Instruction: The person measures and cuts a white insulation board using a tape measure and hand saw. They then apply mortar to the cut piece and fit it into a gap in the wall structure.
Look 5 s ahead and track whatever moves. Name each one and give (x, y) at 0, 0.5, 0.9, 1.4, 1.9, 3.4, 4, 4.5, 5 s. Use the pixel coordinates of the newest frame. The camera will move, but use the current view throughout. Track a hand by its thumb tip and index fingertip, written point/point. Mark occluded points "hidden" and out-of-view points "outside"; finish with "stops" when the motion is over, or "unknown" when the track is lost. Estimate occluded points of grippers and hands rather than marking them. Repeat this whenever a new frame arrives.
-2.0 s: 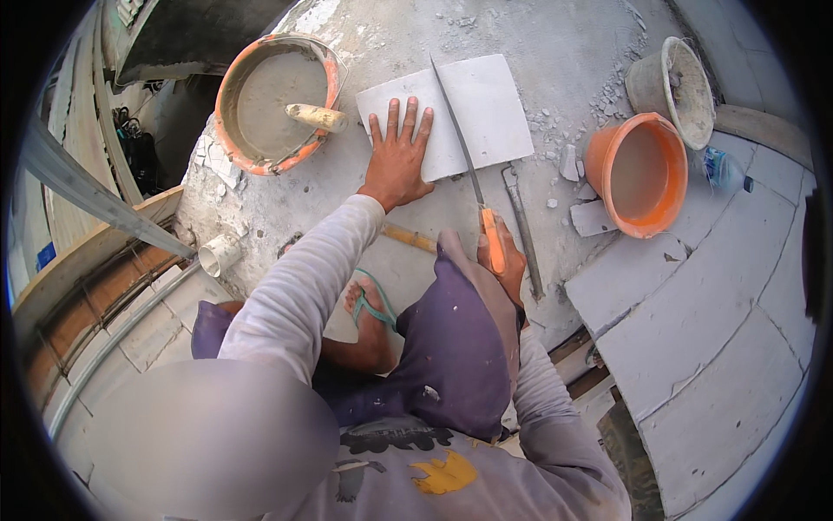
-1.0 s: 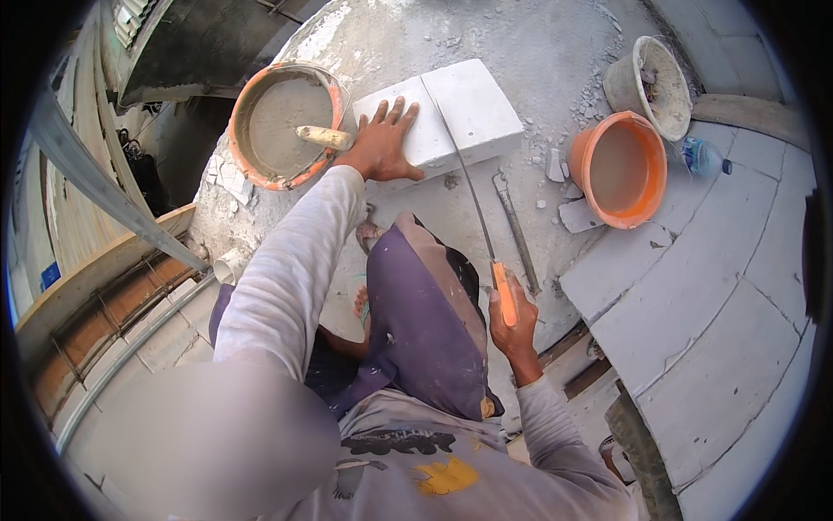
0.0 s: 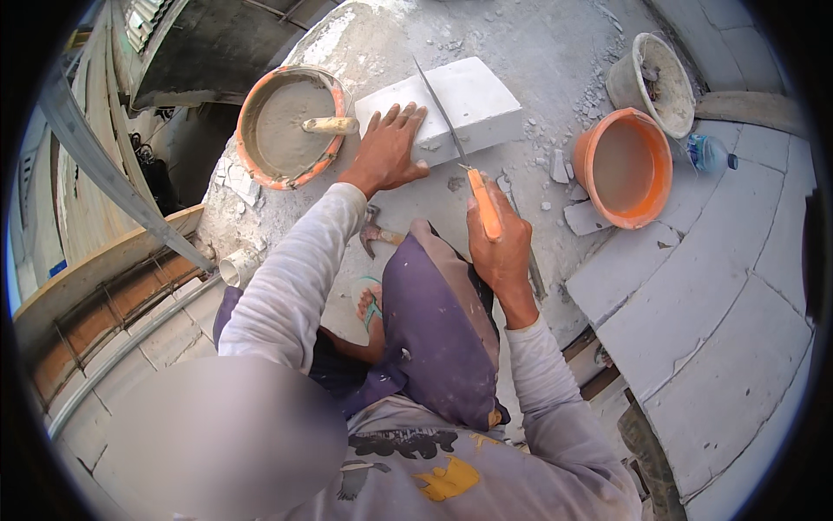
hand saw with orange handle: (462, 156) (458, 153) (459, 148) (459, 155) (481, 215) (476, 203) (447, 128) (469, 189) (466, 180)
left hand: (423, 173)/(418, 109) (426, 166)/(421, 111) (423, 158)/(419, 104) (421, 156)/(416, 100) (422, 156)/(415, 101) (422, 159)/(417, 103) (424, 161)/(419, 107) (420, 153)/(414, 100) (419, 146)/(414, 95)
right hand: (471, 204)/(483, 176) (470, 206)/(481, 179) (478, 213)/(489, 187) (476, 226)/(487, 200) (489, 267)/(499, 240) (480, 253)/(494, 225) (459, 193)/(471, 169) (476, 247)/(487, 219) (472, 228)/(483, 201)

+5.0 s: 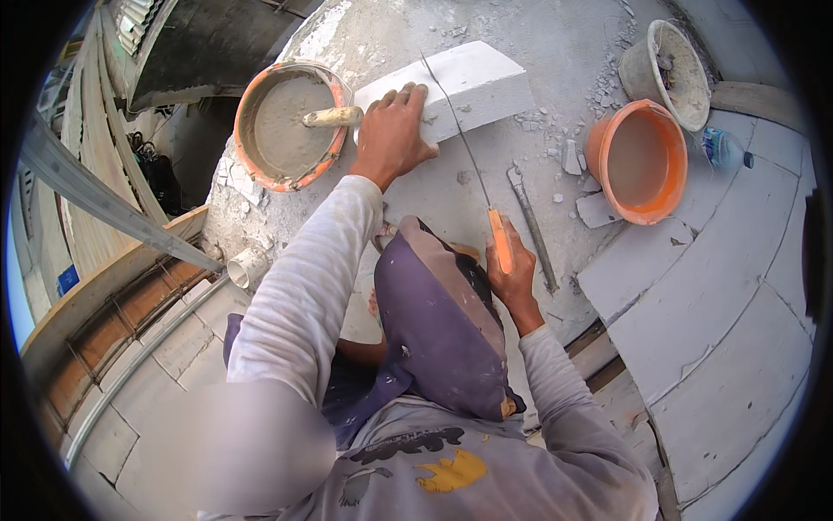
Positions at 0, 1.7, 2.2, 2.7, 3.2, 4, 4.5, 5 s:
hand saw with orange handle: (479, 176) (478, 179) (460, 131) (467, 145) (475, 164) (464, 139) (470, 139) (495, 130)
white block: (437, 96) (436, 110) (439, 104) (443, 114) (442, 115) (442, 112) (444, 111) (464, 105)
left hand: (430, 140)/(424, 88) (436, 163)/(431, 106) (444, 162)/(435, 108) (444, 171)/(442, 124) (443, 172)/(441, 126) (441, 172)/(437, 118) (442, 163)/(438, 106) (457, 128)/(474, 62)
right hand: (485, 226)/(497, 198) (485, 226)/(498, 194) (462, 184)/(475, 146) (483, 197)/(493, 166) (490, 221)/(497, 194) (478, 190)/(485, 166) (488, 177)/(498, 153) (503, 185)/(516, 157)

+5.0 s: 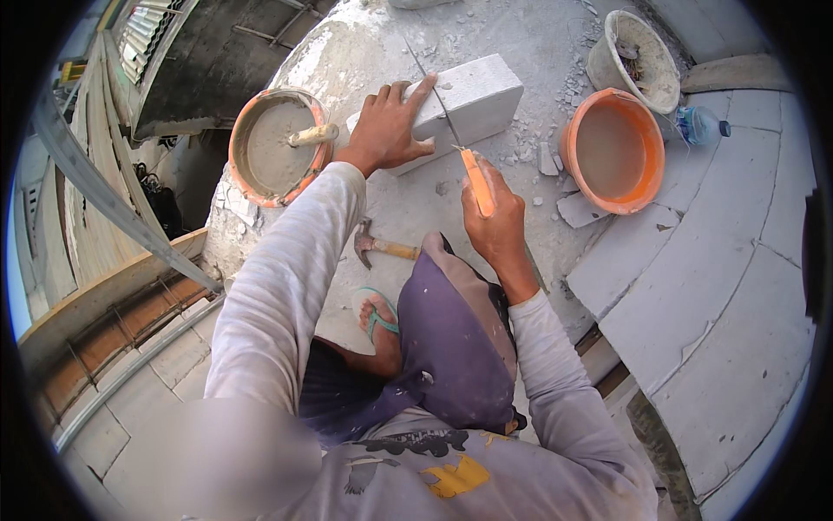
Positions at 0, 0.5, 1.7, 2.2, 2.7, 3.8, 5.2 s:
hand saw with orange handle: (454, 133) (455, 135) (472, 183) (463, 164) (461, 165) (460, 165) (453, 157)
white block: (429, 116) (429, 114) (438, 112) (439, 115) (435, 116) (435, 119) (410, 143)
left hand: (426, 139)/(433, 74) (429, 136)/(438, 78) (423, 124)/(436, 67) (430, 130)/(443, 73) (427, 135)/(439, 78) (429, 134)/(444, 77) (419, 164)/(414, 109)
right hand: (467, 184)/(477, 156) (472, 197)/(478, 168) (489, 237)/(498, 210) (475, 210)/(483, 185) (475, 215)/(482, 191) (471, 216)/(478, 194) (473, 208)/(480, 182)

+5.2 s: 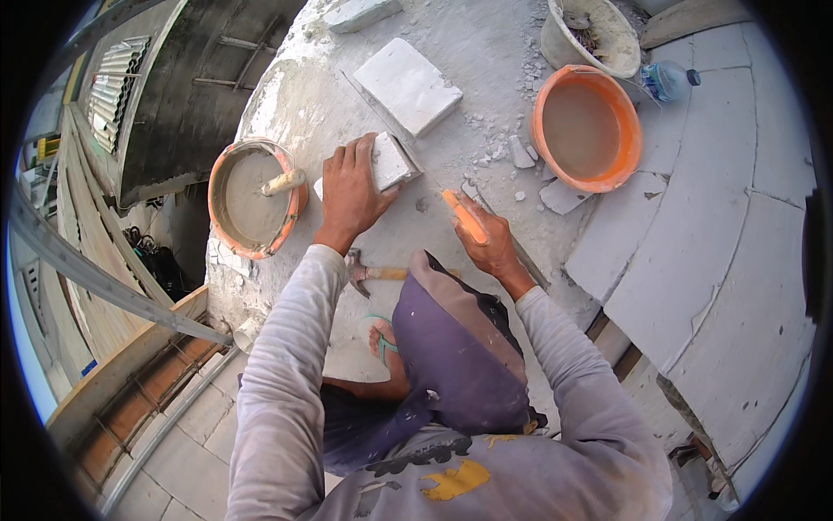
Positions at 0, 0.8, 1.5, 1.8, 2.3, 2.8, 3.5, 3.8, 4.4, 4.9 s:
hand saw with orange handle: (423, 173) (408, 193) (404, 188) (403, 188) (408, 195) (424, 209) (417, 204) (427, 217) (422, 204) (416, 198)
white block: (377, 169) (363, 199) (364, 197) (364, 198) (362, 197) (363, 197) (369, 204) (379, 208) (385, 216) (384, 218)
left hand: (392, 187)/(374, 134) (383, 212)/(351, 168) (383, 213)/(350, 171) (381, 209)/(348, 167) (381, 212)/(347, 171) (382, 209)/(346, 168) (388, 222)/(355, 180) (395, 228)/(363, 185) (413, 238)/(387, 205) (418, 240)/(393, 212)
right hand: (454, 221)/(455, 192) (443, 233)/(444, 213) (434, 222)/(434, 205) (432, 222)/(432, 205) (437, 229)/(438, 212) (453, 248)/(453, 229) (450, 244)/(451, 225) (460, 258)/(462, 237) (450, 241)/(452, 226) (445, 233)/(447, 221)

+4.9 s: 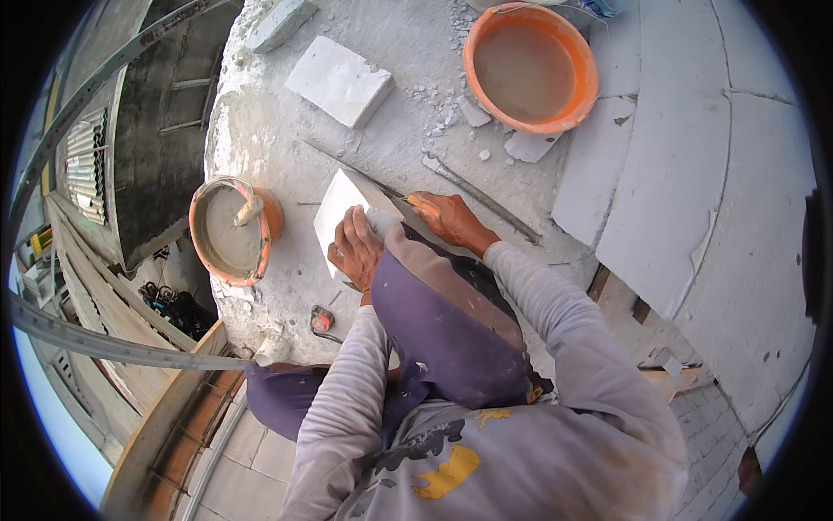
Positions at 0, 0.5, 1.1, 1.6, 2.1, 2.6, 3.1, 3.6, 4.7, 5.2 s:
hand saw with orange handle: (381, 186) (396, 193) (393, 197) (402, 190) (417, 181) hidden hidden hidden hidden (287, 292)
white block: (351, 215) (350, 216) (350, 219) (349, 213) (322, 204) (305, 251) (303, 235) (325, 229) (281, 336) (269, 341)
left hand: (392, 226)/(357, 207) (390, 224)/(357, 207) (392, 223)/(355, 205) (378, 227)/(336, 196) (340, 212)/(320, 174) (252, 277)/(237, 252) (258, 255)/(266, 217) (292, 247)/(286, 235) (291, 372)/(297, 340) (286, 376)/(296, 338)
right hand: (417, 212)/(419, 200) (437, 222)/(437, 205) (437, 227)/(436, 211) (441, 221)/(440, 203) (478, 202)/(482, 185) (301, 218)/(305, 145) (323, 260)/(292, 182) (345, 250)/(312, 187) (265, 195)/(258, 175) (263, 201)/(256, 178)

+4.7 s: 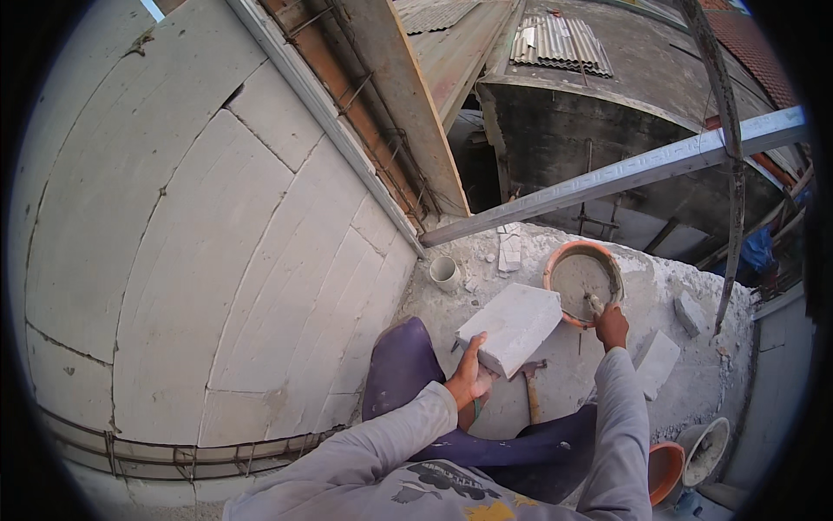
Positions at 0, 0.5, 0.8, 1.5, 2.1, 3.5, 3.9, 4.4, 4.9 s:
white block: (510, 328) (502, 312) (506, 307) (518, 311) (525, 311) (537, 296) (543, 299) (534, 301) (534, 310)
trowel with wooden handle: (592, 301) (591, 308) (591, 304) (597, 305) (591, 308) (553, 318) (576, 318) (566, 332) (573, 303)
left hand: (484, 334)/(493, 334) (477, 326)/(490, 330) (479, 323)/(496, 322) (504, 335)/(490, 318) (518, 335)/(494, 319) (511, 315)/(530, 315) (514, 319)/(534, 314) (510, 312)/(529, 311) (504, 324)/(524, 321)
right hand: (595, 315)/(607, 310) (605, 327)/(617, 322) (601, 332)/(614, 329) (593, 335)/(601, 330) (588, 321)/(596, 328) (556, 371)/(568, 344) (585, 372)/(593, 346) (576, 397)/(582, 367) (585, 362)/(590, 340)

